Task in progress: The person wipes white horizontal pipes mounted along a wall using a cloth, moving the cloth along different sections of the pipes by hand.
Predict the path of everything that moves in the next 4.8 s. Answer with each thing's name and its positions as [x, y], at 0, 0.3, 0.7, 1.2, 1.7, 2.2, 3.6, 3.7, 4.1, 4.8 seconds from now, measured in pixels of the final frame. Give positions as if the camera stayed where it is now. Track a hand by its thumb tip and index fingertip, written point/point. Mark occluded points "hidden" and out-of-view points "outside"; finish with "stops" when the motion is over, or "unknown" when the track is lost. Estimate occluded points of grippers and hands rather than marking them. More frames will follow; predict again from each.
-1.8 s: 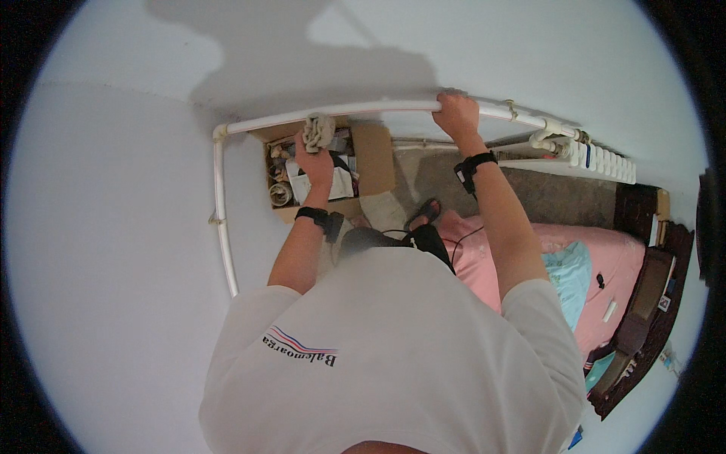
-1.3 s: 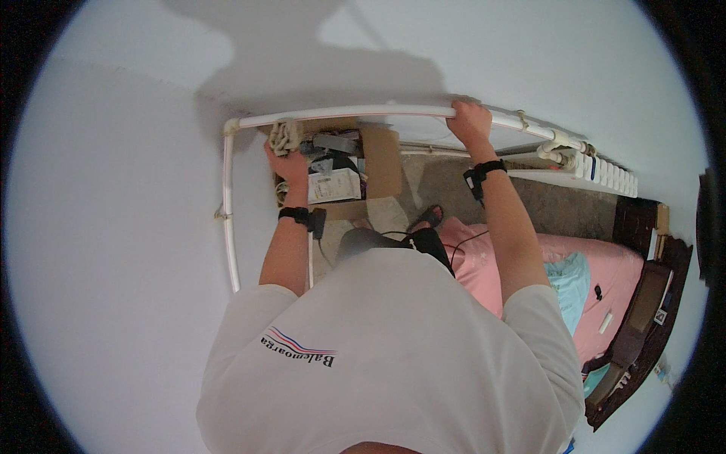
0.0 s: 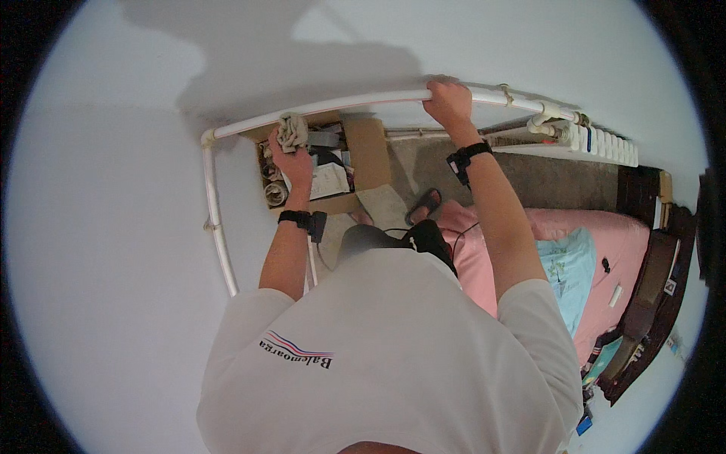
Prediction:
beige cleaning cloth: [293, 132] [325, 125] [386, 123] [398, 116] [298, 131] [220, 137] [285, 101] [284, 103] [233, 117] [304, 100]
left hand: [294, 139]/[279, 127] [330, 134]/[315, 119] [384, 135]/[374, 114] [404, 126]/[392, 104] [308, 133]/[293, 122] [232, 145]/[212, 142] [275, 114]/[279, 96] [272, 115]/[276, 95] [225, 128]/[229, 109] [298, 111]/[300, 95]

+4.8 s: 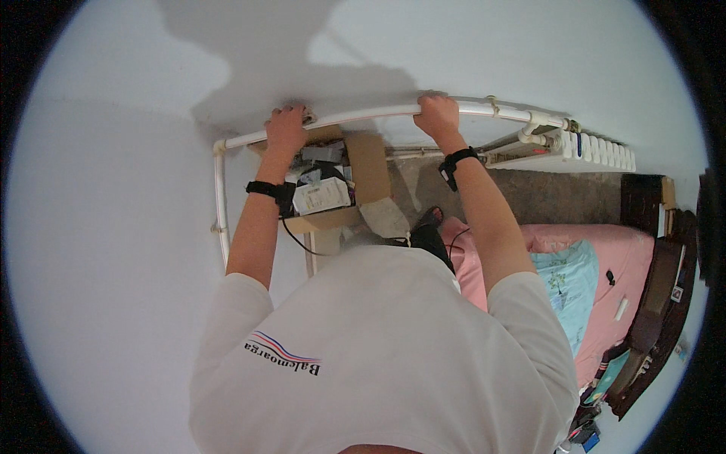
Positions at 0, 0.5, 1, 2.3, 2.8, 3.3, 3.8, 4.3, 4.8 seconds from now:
beige cleaning cloth: [306, 116] [339, 108] [330, 109] [443, 139] [415, 129] [361, 133] [389, 132] [347, 140] [269, 158]
left hand: [301, 127]/[303, 111] [330, 126]/[332, 100] [317, 118]/[322, 98] [437, 170]/[441, 144] [369, 173]/[363, 158] [339, 184]/[334, 171] [334, 181]/[330, 171] [316, 194]/[311, 185] [283, 221]/[281, 214]
right hand: [420, 113]/[423, 109] [420, 113]/[424, 108] [416, 122]/[431, 104] [445, 140]/[434, 135] [422, 123]/[416, 115] [365, 128]/[360, 119] [392, 127]/[388, 119] [350, 131]/[347, 124] [267, 151]/[267, 147]

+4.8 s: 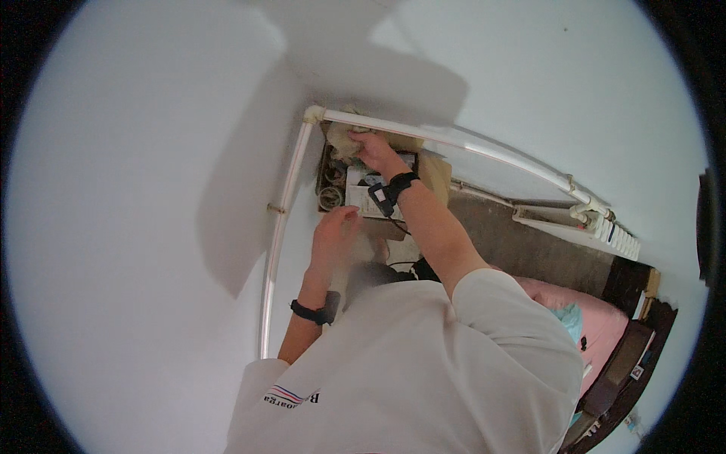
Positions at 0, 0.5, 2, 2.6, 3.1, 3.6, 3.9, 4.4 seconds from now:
beige cleaning cloth: [345, 140] [373, 152] [315, 147] [305, 185] [306, 180] [317, 144] [313, 111] [310, 146]
left hand: [358, 219]/[354, 211] [366, 216]/[365, 206] [293, 289]/[280, 285] [294, 272]/[277, 262] [297, 267]/[276, 260] [289, 265]/[277, 271] [292, 263]/[280, 272] [296, 261]/[278, 267]
right hand: [348, 132]/[345, 127] [370, 163]/[380, 138] [325, 157]/[314, 138] [317, 190]/[304, 171] [319, 188]/[307, 169] [326, 153]/[314, 136] [324, 116]/[309, 103] [322, 145]/[309, 139]

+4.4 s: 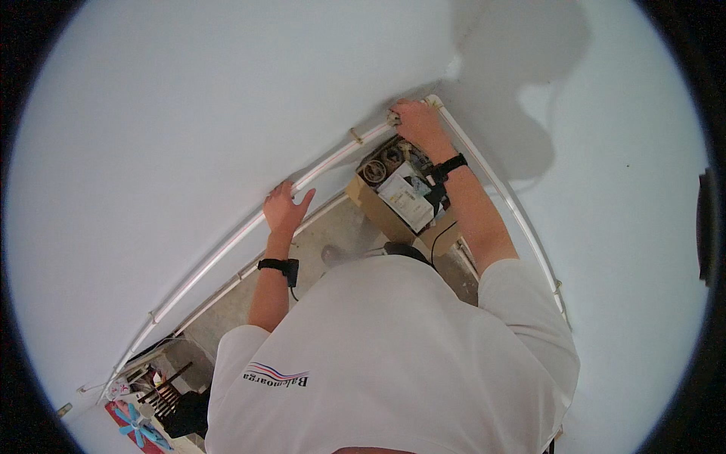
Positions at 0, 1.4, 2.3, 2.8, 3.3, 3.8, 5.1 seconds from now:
beige cleaning cloth: [394, 117] [425, 111] [374, 143] [425, 118] [418, 124] [375, 149] [431, 100]
right hand: [403, 123]/[397, 112] [419, 121]/[431, 105] [374, 154]/[380, 135] [417, 121]/[431, 113] [409, 125]/[418, 122] [367, 151]/[373, 142] [432, 109]/[434, 91]

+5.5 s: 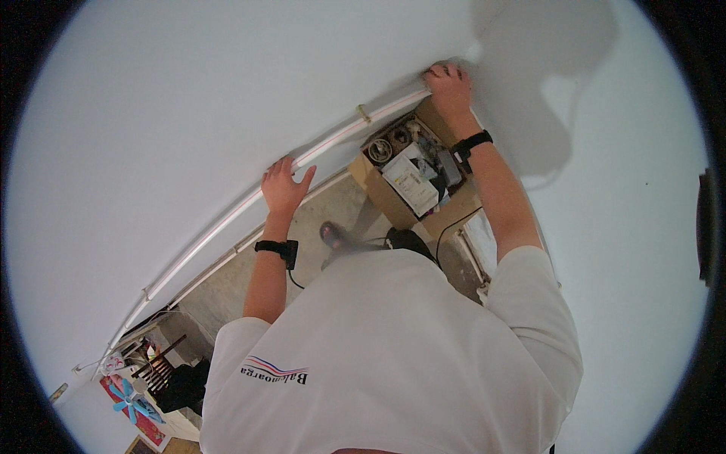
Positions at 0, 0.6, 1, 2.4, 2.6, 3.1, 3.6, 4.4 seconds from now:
beige cleaning cloth: [429, 77] [407, 90] [382, 121] [406, 119] [386, 130] [387, 133] [432, 117] [431, 120]
right hand: [441, 86]/[431, 75] [419, 98]/[412, 90] [392, 129]/[378, 116] [410, 109]/[407, 100] [393, 118]/[392, 107] [388, 124]/[387, 113] [439, 112]/[436, 104] [428, 120]/[441, 111]

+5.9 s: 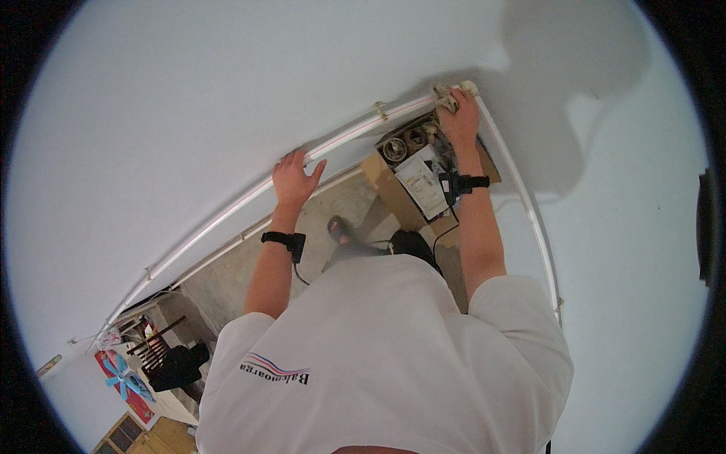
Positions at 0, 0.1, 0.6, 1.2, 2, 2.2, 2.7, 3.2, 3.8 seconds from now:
beige cleaning cloth: [446, 99] [429, 104] [422, 133] [393, 123] [381, 123] [381, 123] [364, 129] [313, 154] [293, 168]
left hand: [323, 163]/[305, 155] [322, 163]/[305, 153] [286, 189]/[274, 172] [265, 207]/[251, 192] [255, 203]/[243, 198] [255, 202]/[243, 197] [266, 199]/[252, 187] [273, 200]/[256, 180] [266, 200]/[250, 186]
right hand: [439, 108]/[448, 91] [426, 115]/[431, 96] [420, 142]/[426, 126] [391, 133]/[395, 116] [383, 138]/[383, 116] [381, 136]/[383, 115] [363, 139]/[365, 119] [313, 166]/[311, 146] [301, 177]/[293, 163]

